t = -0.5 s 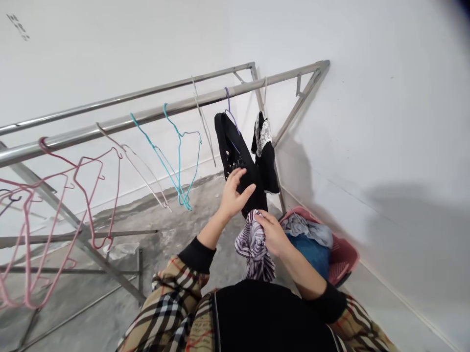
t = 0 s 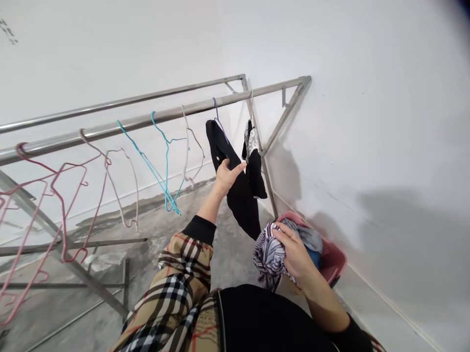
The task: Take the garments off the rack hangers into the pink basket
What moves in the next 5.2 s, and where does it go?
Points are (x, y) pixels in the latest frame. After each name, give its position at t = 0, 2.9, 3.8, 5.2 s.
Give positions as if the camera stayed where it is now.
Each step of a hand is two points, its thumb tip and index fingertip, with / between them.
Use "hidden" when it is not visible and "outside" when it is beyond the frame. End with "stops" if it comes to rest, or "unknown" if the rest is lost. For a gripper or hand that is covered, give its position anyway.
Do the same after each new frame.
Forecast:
purple and white striped garment: (270, 257) (324, 213) stops
black top with white lace collar: (253, 161) (261, 166) (264, 173) (272, 216)
right hand: (271, 229)/(269, 227) (313, 178)/(309, 177) (275, 159)/(273, 163) (273, 187)/(273, 185)

